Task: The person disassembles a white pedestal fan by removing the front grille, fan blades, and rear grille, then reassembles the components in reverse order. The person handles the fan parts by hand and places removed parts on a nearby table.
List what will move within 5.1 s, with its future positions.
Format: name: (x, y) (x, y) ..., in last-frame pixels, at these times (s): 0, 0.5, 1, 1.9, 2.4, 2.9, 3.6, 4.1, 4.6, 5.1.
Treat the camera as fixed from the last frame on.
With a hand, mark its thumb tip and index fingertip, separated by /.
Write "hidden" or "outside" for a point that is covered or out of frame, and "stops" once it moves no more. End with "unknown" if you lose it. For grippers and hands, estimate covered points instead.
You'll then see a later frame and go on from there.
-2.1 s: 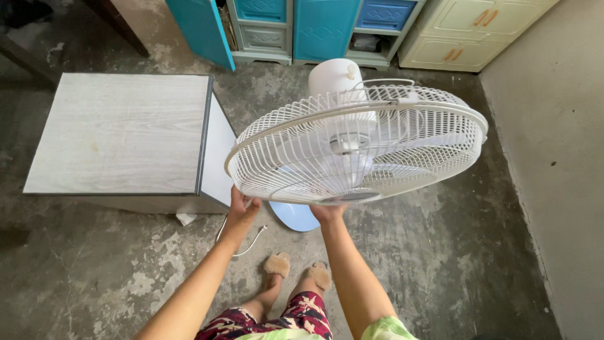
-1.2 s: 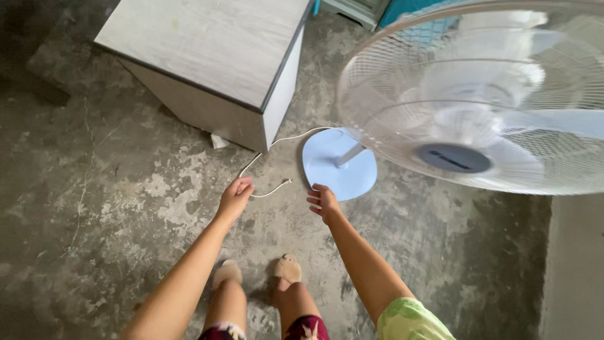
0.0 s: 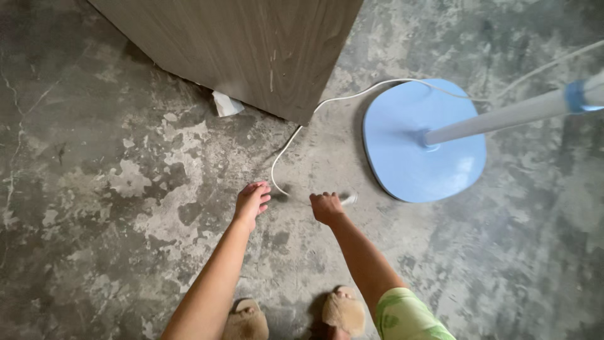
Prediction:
left hand: (263, 186)/(266, 184) (328, 174)/(321, 163) unknown
right hand: (317, 204)/(315, 200) (315, 167)/(328, 152) unknown

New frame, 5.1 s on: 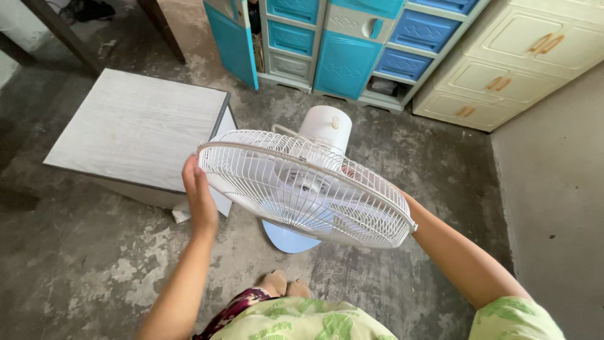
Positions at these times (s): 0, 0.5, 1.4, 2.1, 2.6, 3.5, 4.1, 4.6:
white pedestal fan with blue base: (307, 179) (302, 185) (260, 191) (277, 141) (299, 102) (338, 65) (345, 102) (345, 102)
left hand: (196, 168)/(192, 155) (218, 205)/(208, 195) (263, 244)/(244, 226) (292, 156)/(261, 154) (338, 81)/(306, 88) (368, 26)/(345, 33) (400, 56)/(391, 62) (502, 157)/(500, 160)
right hand: (347, 180)/(336, 172) (346, 176)/(335, 168) (283, 167)/(274, 165) (297, 127)/(289, 129) (323, 70)/(315, 72) (367, 40)/(362, 40) (441, 81)/(442, 80) (515, 199)/(516, 200)

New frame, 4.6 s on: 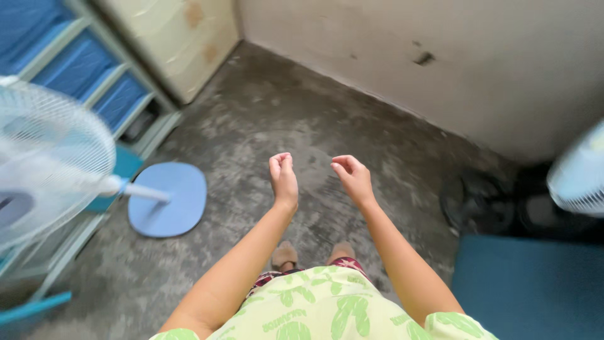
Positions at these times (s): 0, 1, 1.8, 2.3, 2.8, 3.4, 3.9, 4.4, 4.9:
black pedestal fan with blue blades: (571, 184) (571, 184) (558, 129) (519, 137) (426, 166) outside outside outside outside
left hand: (287, 156)/(288, 155) outside outside outside outside/(602, 242) outside outside outside outside
right hand: (335, 165)/(335, 161) outside (582, 153)/(594, 143) (550, 154)/(559, 139) (465, 175)/(462, 164) outside outside outside outside

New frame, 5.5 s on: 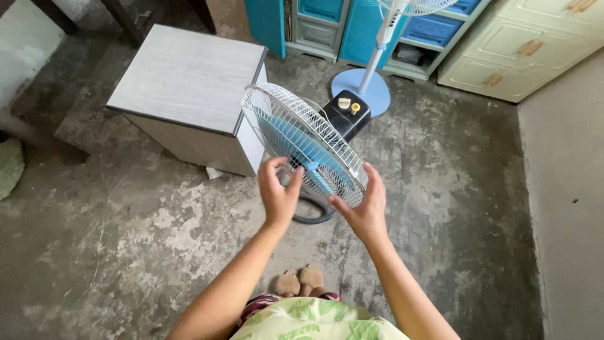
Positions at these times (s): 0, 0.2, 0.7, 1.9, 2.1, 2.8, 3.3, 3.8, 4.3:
black pedestal fan with blue blades: (313, 149) (322, 143) (334, 144) (332, 147) (332, 145) (334, 144) (338, 155) stops
left hand: (301, 170)/(284, 161) (282, 151)/(255, 140) (288, 152)/(263, 123) (287, 160)/(267, 133) (286, 161)/(266, 134) (392, 186)/(413, 162) (398, 177)/(405, 152) (405, 167)/(396, 158) (419, 164)/(402, 158)
right hand: (334, 197)/(368, 165) (354, 191)/(381, 152) (395, 175)/(411, 129) (393, 165)/(416, 163) (391, 164)/(414, 163) (382, 176)/(420, 160) (375, 173)/(410, 161) (376, 173)/(408, 162) (375, 172)/(412, 157)

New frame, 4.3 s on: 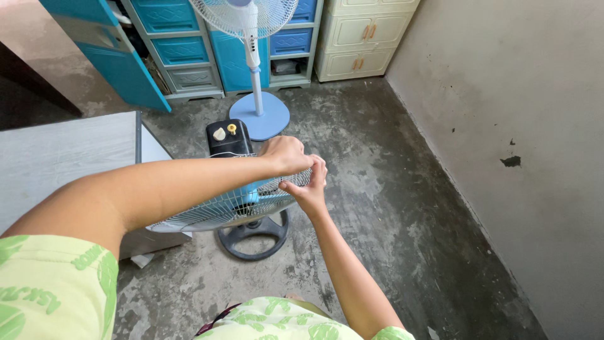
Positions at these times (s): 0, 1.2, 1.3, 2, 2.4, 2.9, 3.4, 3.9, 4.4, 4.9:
black pedestal fan with blue blades: (238, 189) (225, 181) (218, 178) (225, 183) (222, 180) (224, 175) (221, 172) (230, 176) (233, 174) (243, 179)
left hand: (310, 161)/(296, 163) (140, 175)/(146, 180) (148, 186)/(153, 186) (191, 174)/(181, 170) (177, 190)/(188, 178) (183, 194)/(186, 178) (188, 191)/(184, 174) (194, 170)/(185, 179) (181, 171)/(182, 178) (167, 182)/(164, 174)
right hand: (278, 185)/(304, 158) (270, 179)/(296, 151) (247, 188)/(259, 160) (193, 209)/(196, 173) (193, 209)/(197, 176) (193, 209)/(197, 177) (192, 206)/(202, 181) (192, 204)/(198, 171) (184, 202)/(195, 171) (327, 188)/(333, 183)

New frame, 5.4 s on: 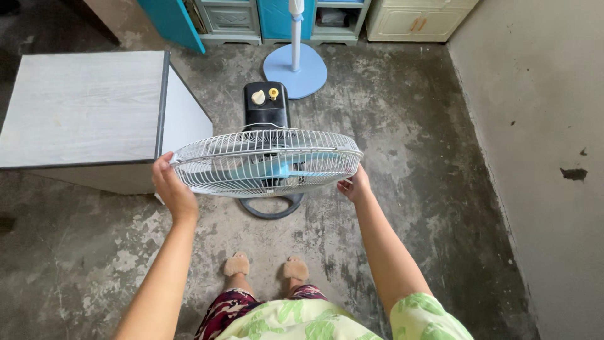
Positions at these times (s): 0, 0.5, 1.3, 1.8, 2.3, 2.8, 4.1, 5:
black pedestal fan with blue blades: (268, 159) (271, 160) (271, 156) (252, 155) (263, 160) (269, 166) (264, 161) (259, 167)
left hand: (161, 164)/(171, 155) (162, 160)/(173, 151) (167, 159)/(176, 149) (158, 172)/(168, 164) (196, 175)/(202, 174) (217, 179)/(221, 182) (208, 173)/(213, 171) (183, 182)/(205, 180)
right hand: (353, 159)/(346, 166) (342, 163)/(335, 164) (350, 151)/(345, 149) (266, 184)/(279, 179) (219, 195)/(227, 163) (211, 201)/(220, 171) (207, 193)/(221, 168) (205, 216)/(222, 192)

